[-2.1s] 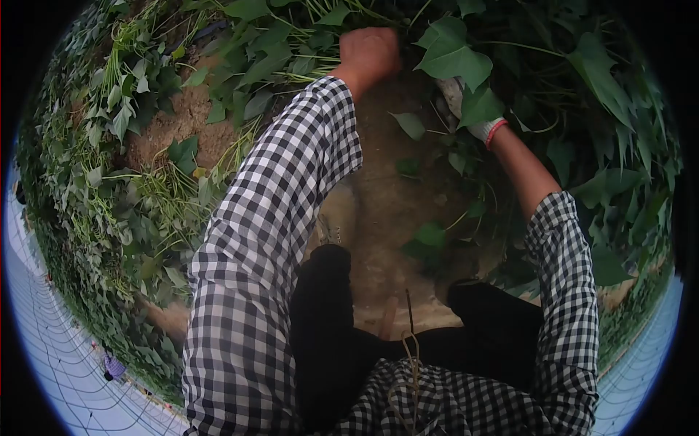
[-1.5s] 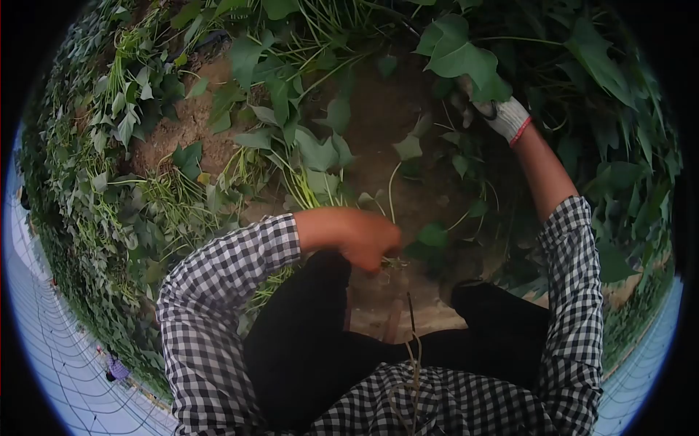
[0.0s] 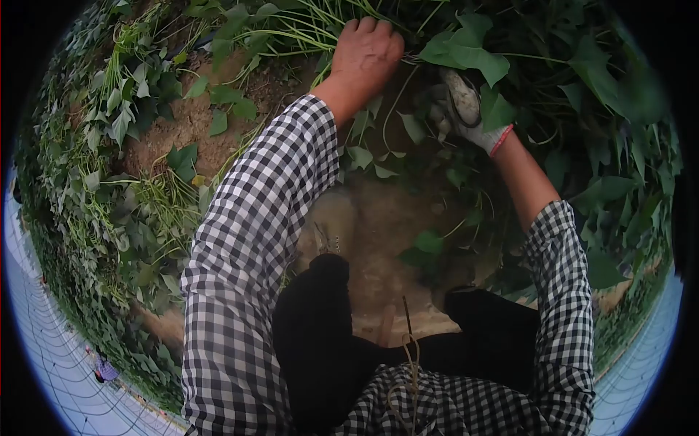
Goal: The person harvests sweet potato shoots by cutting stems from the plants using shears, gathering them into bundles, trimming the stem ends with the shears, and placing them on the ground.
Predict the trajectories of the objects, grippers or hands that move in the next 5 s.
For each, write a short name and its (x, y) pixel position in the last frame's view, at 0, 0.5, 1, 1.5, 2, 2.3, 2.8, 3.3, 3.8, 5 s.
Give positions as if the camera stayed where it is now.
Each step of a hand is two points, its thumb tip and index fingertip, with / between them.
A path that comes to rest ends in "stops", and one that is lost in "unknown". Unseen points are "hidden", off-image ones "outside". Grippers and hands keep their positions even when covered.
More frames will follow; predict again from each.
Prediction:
metal shears with loop handles: (441, 70) (439, 51) (430, 65) (462, 35) (447, 58) (436, 74) (430, 63) (427, 66) (413, 81) (341, 77)
large bundle of sweet potato shoots: (333, 71) (329, 43) (319, 45) (282, 111) (165, 226) (292, 157) (299, 75) (307, 76) (179, 193) (270, 165)
left hand: (384, 51)/(390, 40) (388, 34)/(383, 25) (385, 36)/(375, 33) (223, 42)/(228, 30) (108, 221)/(104, 192) (339, 101)/(351, 90) (366, 48)/(375, 38) (374, 41)/(377, 33) (128, 182)/(119, 156) (277, 104)/(283, 76)
right hand: (451, 66)/(428, 83) (440, 50)/(424, 79) (429, 64)/(425, 98) (463, 37)/(439, 62) (451, 61)/(427, 87) (458, 77)/(431, 94) (436, 70)/(424, 90) (426, 64)/(437, 104) (423, 86)/(431, 104) (352, 83)/(369, 107)

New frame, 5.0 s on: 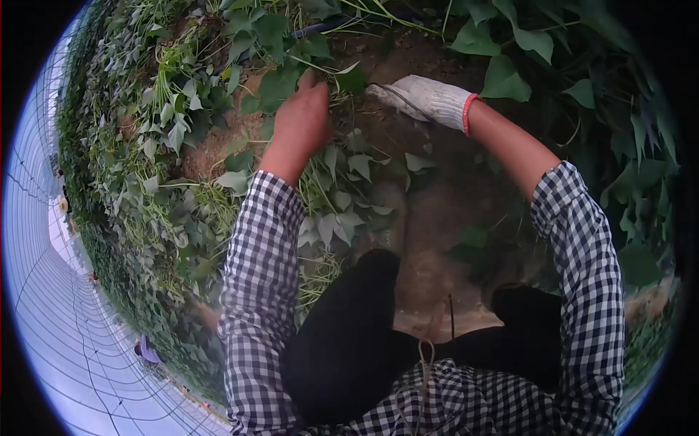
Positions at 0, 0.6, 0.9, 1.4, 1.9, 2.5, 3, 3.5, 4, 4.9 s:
metal shears with loop handles: (369, 89) (406, 98) (406, 96) (403, 102) (402, 103) (527, 142) (541, 122) (593, 130) (604, 113) (594, 117)
large bundle of sweet potato shoots: (317, 169) (352, 184) (355, 180) (346, 163) (366, 155) (358, 158) (361, 150) (549, 329) (515, 148) (520, 143)
left hand: (319, 116)/(321, 92) (343, 121)/(344, 100) (344, 116)/(342, 94) (335, 88)/(338, 67) (355, 83)/(357, 66) (346, 89)/(353, 78) (333, 89)/(335, 81) (531, 324)/(548, 291) (540, 101)/(542, 98) (541, 78)/(544, 75)
right hand: (378, 94)/(399, 113) (411, 101)/(413, 134) (411, 87)/(412, 130) (407, 97)/(405, 143) (402, 95)/(416, 140) (539, 141)/(524, 179) (550, 121)/(532, 156) (607, 135)/(586, 150) (617, 118)/(591, 126) (600, 122)/(581, 133)

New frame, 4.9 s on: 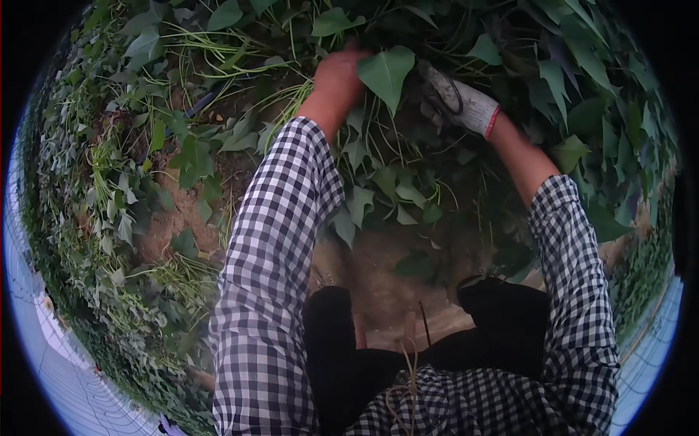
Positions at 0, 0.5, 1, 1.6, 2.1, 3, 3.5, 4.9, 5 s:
metal shears with loop handles: (424, 71) (428, 61) (427, 85) (411, 208) (389, 200) (426, 159) (479, 85) (330, 244) (326, 219)
large bundle of sweet potato shoots: (360, 142) (383, 122) (314, 111) (286, 248) (316, 240) (347, 212) (354, 234) (386, 314) (389, 296)
left hand: (355, 69)/(360, 64) (386, 50)/(389, 36) (312, 67)/(322, 51) (227, 201)/(203, 182) (244, 188)/(206, 155) (296, 165)/(283, 128) (258, 186)/(229, 140) (364, 310)/(332, 266) (358, 290)/(322, 239)
right hand: (428, 72)/(420, 96) (429, 59)/(428, 90) (437, 85)/(429, 121) (443, 233)/(425, 249) (433, 188)/(374, 187) (422, 186)/(411, 178) (455, 101)/(446, 71) (377, 295)/(352, 252) (374, 286)/(346, 239)

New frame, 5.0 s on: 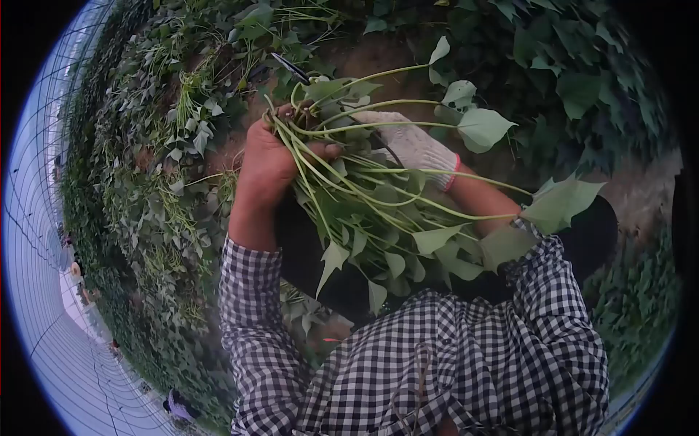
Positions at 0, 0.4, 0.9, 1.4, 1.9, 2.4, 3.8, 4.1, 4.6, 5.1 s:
metal shears with loop handles: (325, 96) (345, 50) (354, 55) (368, 74) (382, 81) (391, 68) (548, 12) (511, 24) (461, 34) (505, 128)
large bundle of sweet potato shoots: (366, 174) (382, 108) (399, 114) (409, 133) (416, 148) (411, 149) (281, 140) (331, 117) (349, 165) (459, 254)
left hand: (336, 150)/(319, 109) (346, 74)/(336, 49) (362, 74)/(348, 52) (365, 93)/(354, 66) (377, 104)/(367, 77) (375, 102)/(357, 73) (285, 84)/(290, 77) (327, 99)/(325, 89) (350, 125)/(347, 115) (458, 72)/(458, 65)
right hand: (354, 160)/(343, 124) (371, 88)/(363, 62) (401, 59)/(385, 46) (388, 88)/(376, 66) (390, 99)/(376, 68) (397, 97)/(383, 66) (529, 33)/(520, 23) (500, 50)/(496, 43) (463, 42)/(451, 63) (507, 132)/(491, 138)

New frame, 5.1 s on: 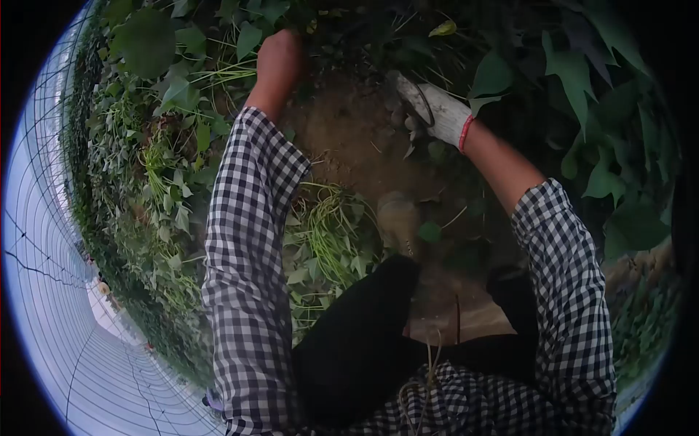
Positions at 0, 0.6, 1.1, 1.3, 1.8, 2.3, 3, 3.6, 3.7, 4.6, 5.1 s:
metal shears with loop handles: (395, 78) (437, 119) (472, 168) (628, 142) (547, 61) (528, 126) (499, 117) (606, 83) (603, 81) (588, 84) (561, 85)
small bundle of sweet potato shoots: (227, 74) (273, 95) (329, 142) (391, 120) (435, 164) (398, 181) (394, 181) (513, 178) (529, 167) (537, 177) (540, 176)
left hand: (304, 55)/(305, 48) (368, 83)/(366, 82) (391, 163)/(402, 143) (578, 219)/(587, 204) (451, 87)/(437, 82) (423, 100)/(407, 92) (411, 87)/(401, 78) (524, 89)/(526, 96) (538, 83)/(539, 89) (524, 82)/(514, 91) (531, 77)/(516, 83)
right hand: (396, 80)/(390, 103) (432, 108)/(420, 134) (495, 172)/(474, 198) (669, 178)/(570, 170) (576, 66)/(533, 95) (555, 113)/(525, 177) (506, 116)/(513, 168) (617, 84)/(614, 127) (613, 81)/(615, 124) (599, 84)/(612, 123) (563, 91)/(586, 108)

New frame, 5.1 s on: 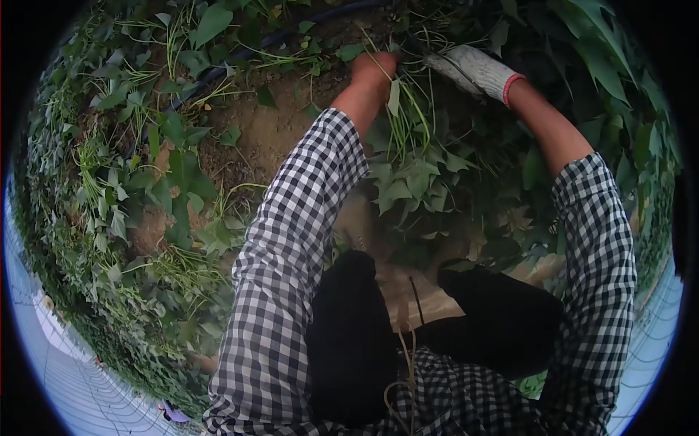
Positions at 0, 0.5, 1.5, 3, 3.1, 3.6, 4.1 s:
metal shears with loop handles: (428, 61) (498, 68) (479, 53) (472, 64) (469, 65) (471, 69) (479, 68)
small bundle of sweet potato shoots: (406, 131) (195, 192) (274, 88) stops
left hand: (398, 57)/(388, 59) (175, 151)/(164, 129) (263, 83)/(260, 65) (438, 15)/(436, 15) (437, 11)/(436, 12) (445, 27)/(456, 25) (455, 8)/(464, 5)
right hand: (428, 66)/(453, 79) (501, 87)/(483, 85) (484, 74)/(489, 72) (509, 68)/(446, 96) (504, 73)/(444, 95) (494, 72)/(445, 90) (492, 60)/(461, 91)

